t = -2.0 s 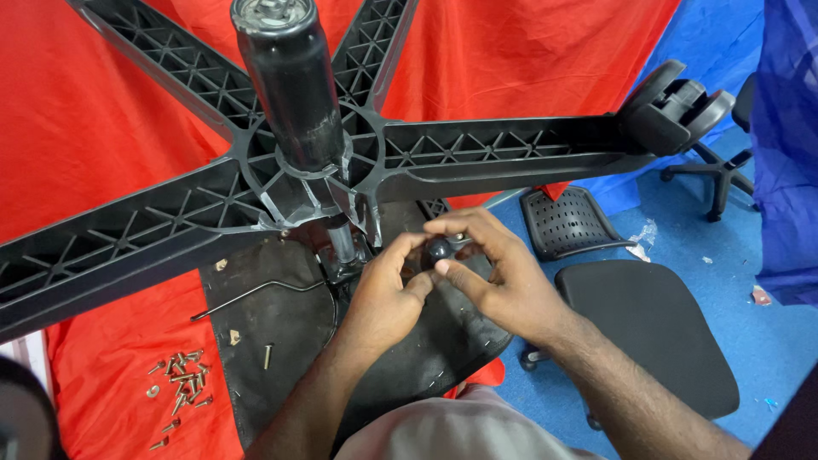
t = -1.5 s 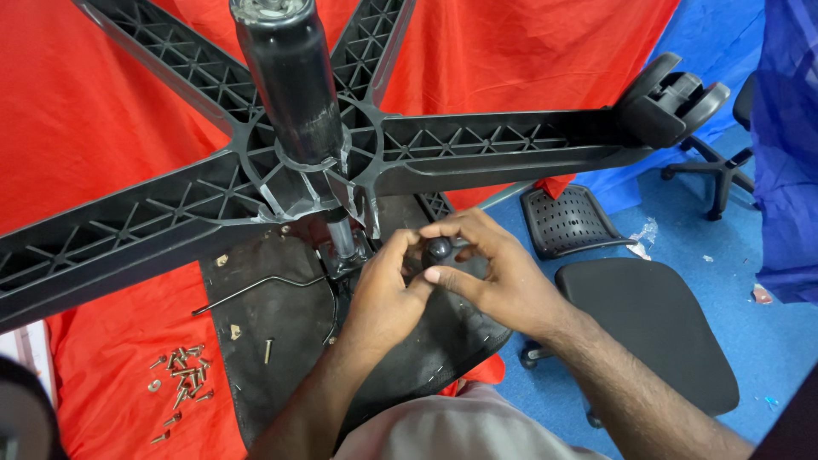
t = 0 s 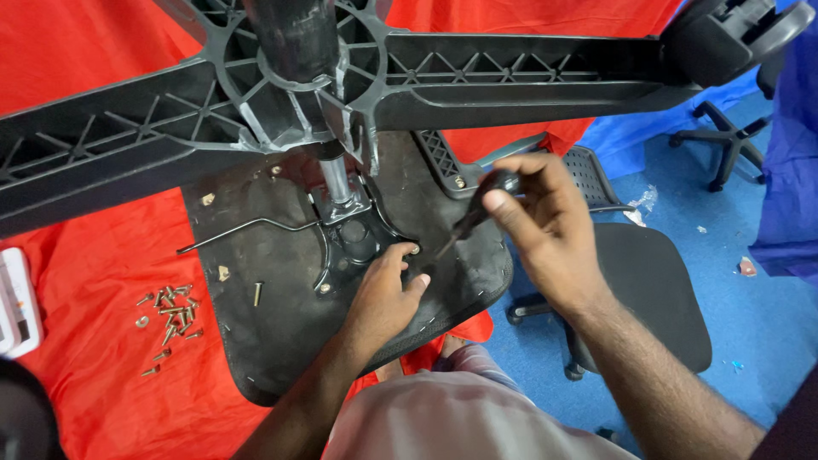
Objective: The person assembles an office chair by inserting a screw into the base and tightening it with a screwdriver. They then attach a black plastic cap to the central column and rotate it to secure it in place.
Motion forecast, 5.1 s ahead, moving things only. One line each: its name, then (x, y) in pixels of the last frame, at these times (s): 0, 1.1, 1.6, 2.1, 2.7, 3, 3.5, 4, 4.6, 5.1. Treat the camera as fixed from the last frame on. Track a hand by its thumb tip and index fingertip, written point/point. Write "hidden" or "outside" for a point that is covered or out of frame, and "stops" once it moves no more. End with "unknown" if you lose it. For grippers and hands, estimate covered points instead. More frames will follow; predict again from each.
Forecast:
black-handled screwdriver: (478, 208) (365, 293) (305, 244) (271, 246) (275, 245) (282, 239) (314, 229) (373, 226) (461, 201) (456, 187)
long metal screw: (257, 294) (228, 297) (121, 267) (12, 243) (20, 243) outside outside (141, 227) (487, 178) (475, 160)
small metal washer: (142, 321) (142, 321) (142, 321) hidden hidden hidden (256, 223) (304, 209) (414, 187) (413, 177)
left hand: (425, 278)/(412, 245) (242, 288)/(237, 282) (273, 256)/(277, 257) (163, 271)/(158, 280) (155, 277)/(150, 281) (192, 234)/(188, 235) (273, 224)/(286, 220) (312, 216)/(321, 203) (401, 198)/(402, 187) (402, 200)/(411, 185)
right hand: (491, 201)/(500, 172) (351, 315)/(348, 290) (280, 265)/(278, 252) (247, 261)/(258, 250) (251, 262)/(263, 254) (252, 252)/(263, 244) (277, 233)/(280, 228) (335, 231)/(343, 227) (418, 210)/(427, 197) (406, 201)/(420, 193)

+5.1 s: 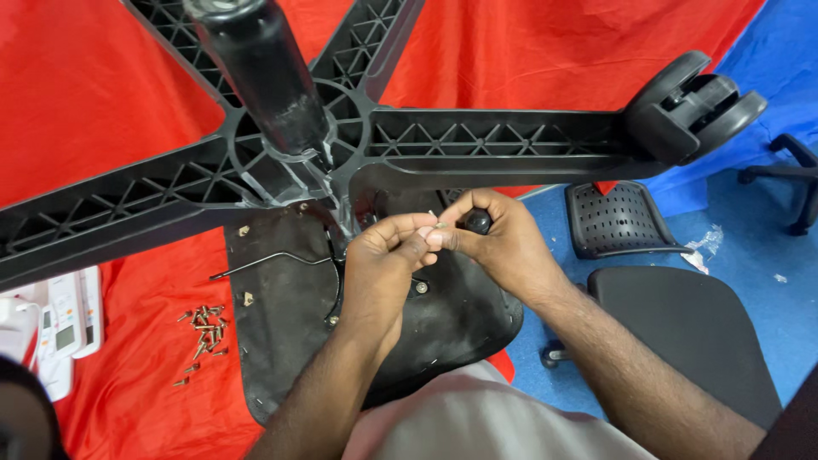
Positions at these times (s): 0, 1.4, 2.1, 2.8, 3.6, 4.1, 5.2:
black-handled screwdriver: (476, 222) (527, 242) (526, 247) (521, 259) (507, 239) hidden (504, 247)
black office chair with five-star base: (341, 215) (336, 209) (343, 193) (354, 195) (355, 202) (354, 210) (374, 198)
left hand: (426, 235)/(435, 221) (362, 175)/(353, 165) (371, 167)/(357, 157) (280, 276)/(240, 270) (239, 294)/(246, 324) (235, 291)/(241, 325) (239, 236)/(229, 270)
right hand: (429, 236)/(442, 228) (473, 198)/(473, 198) (478, 204)/(475, 208) (486, 213)/(484, 213) (493, 173)/(490, 171) (481, 163)/(480, 165) (491, 188)/(489, 197)

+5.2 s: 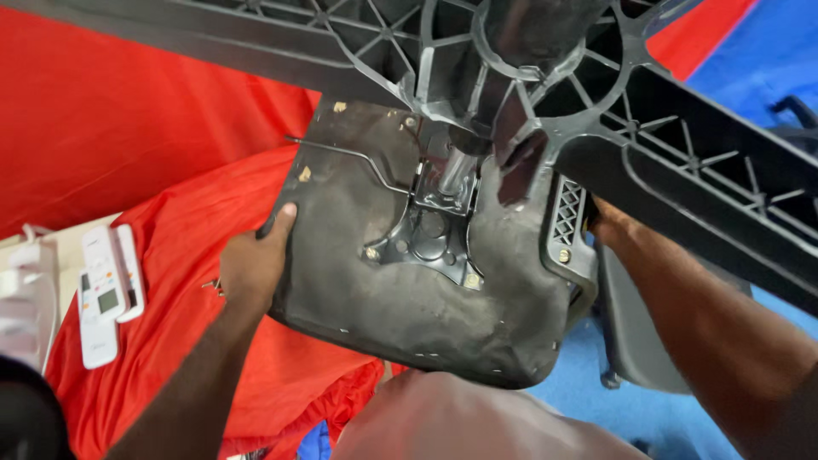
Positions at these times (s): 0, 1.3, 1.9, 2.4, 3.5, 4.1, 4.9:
black-handled screwdriver: (589, 220) (555, 329) (581, 359) (646, 322) (671, 260) (683, 262) (635, 242)
black office chair with five-star base: (456, 166) (454, 163) (445, 180) (468, 175) (429, 165) (432, 179) (462, 193)
left hand: (292, 212)/(273, 252) (325, 131)/(294, 134) (520, 251)/(524, 261) (620, 157)/(605, 196) (449, 226)/(374, 181) (450, 254)/(400, 179) (510, 230)/(502, 222)
right hand: (580, 155)/(571, 165) (581, 259)/(568, 278) (593, 251)/(584, 278) (572, 255)/(593, 273) (607, 200)/(603, 225) (612, 232)/(619, 247) (527, 210)/(503, 202)

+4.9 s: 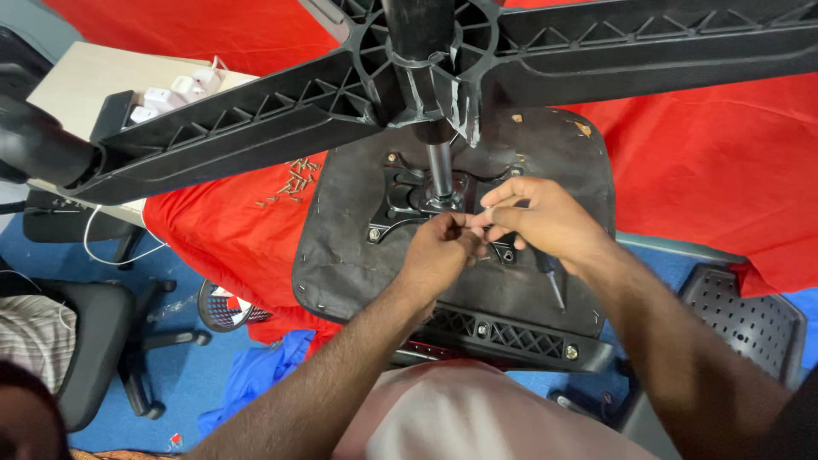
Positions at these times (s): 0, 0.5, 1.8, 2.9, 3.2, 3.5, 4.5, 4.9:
black-handled screwdriver: (547, 266) (547, 266) (568, 201) (553, 220) (547, 222) (537, 223) (546, 213) (544, 213)
long metal screw: (483, 226) (489, 220) (506, 248) (505, 257) (509, 258) (507, 260) (501, 265) (501, 265)
left hand: (478, 230)/(482, 225) (487, 226)/(494, 212) (508, 255)/(508, 244) (509, 263)/(509, 247) (509, 260)/(507, 258) (509, 259)/(507, 258) (529, 241)/(524, 228) (532, 240)/(527, 215)
right hand: (492, 215)/(485, 205) (493, 209)/(492, 207) (554, 213)/(568, 163) (537, 228)/(561, 185) (531, 230)/(555, 188) (526, 233)/(549, 191) (557, 222)/(555, 187) (527, 218)/(555, 194)

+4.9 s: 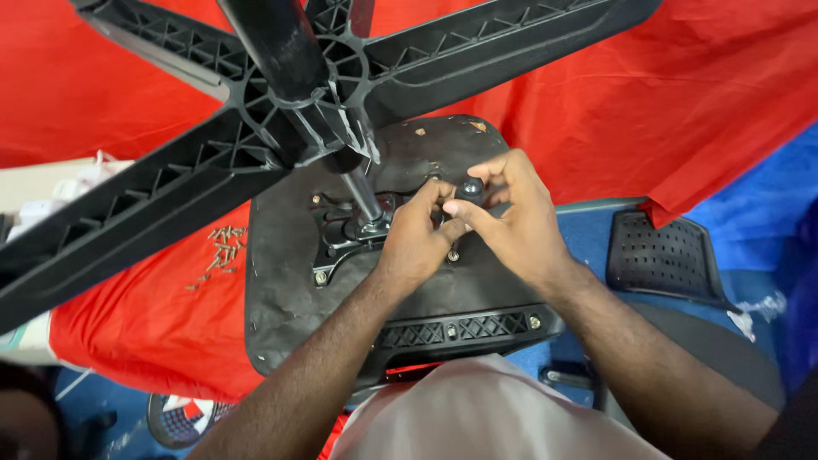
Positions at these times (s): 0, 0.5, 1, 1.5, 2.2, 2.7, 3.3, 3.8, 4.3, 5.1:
left hand: (468, 226)/(457, 204) (471, 234)/(457, 195) (465, 225)/(461, 193) (465, 226)/(464, 198) (466, 225)/(452, 192) (465, 222)/(446, 165) (460, 221)/(445, 160) (459, 219)/(444, 159) (462, 225)/(452, 168) (456, 220)/(463, 169)
right hand: (455, 206)/(471, 177) (452, 207)/(466, 188) (464, 211)/(459, 182) (466, 208)/(466, 184) (455, 210)/(464, 185) (448, 213)/(459, 189) (452, 211)/(457, 188) (441, 212)/(452, 185) (448, 209)/(459, 181) (454, 208)/(451, 180)

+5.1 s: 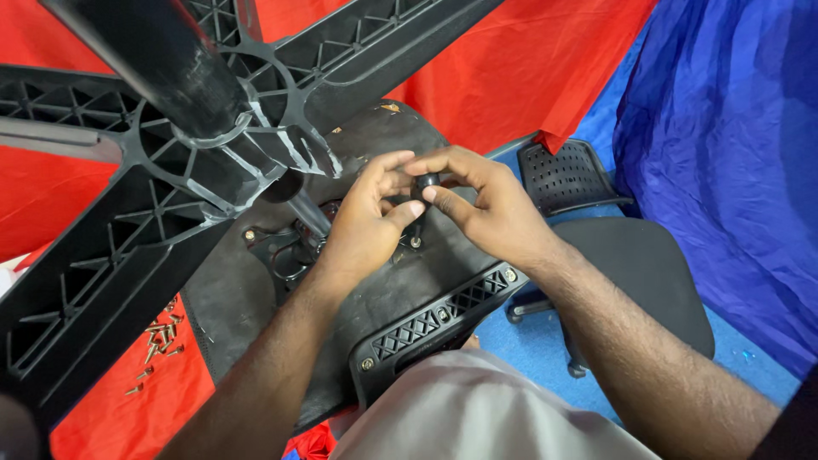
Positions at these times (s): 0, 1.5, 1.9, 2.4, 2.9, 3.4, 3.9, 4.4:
left hand: (421, 208)/(412, 155) (414, 211)/(392, 155) (422, 213)/(398, 155) (424, 213)/(398, 156) (419, 221)/(394, 160) (423, 219)/(386, 161) (425, 217)/(391, 159) (441, 223)/(398, 154)
right hand: (425, 196)/(414, 169) (426, 203)/(411, 172) (409, 208)/(420, 178) (403, 207)/(408, 183) (408, 214)/(410, 185) (408, 212)/(412, 183) (400, 216)/(402, 199) (412, 207)/(422, 183)

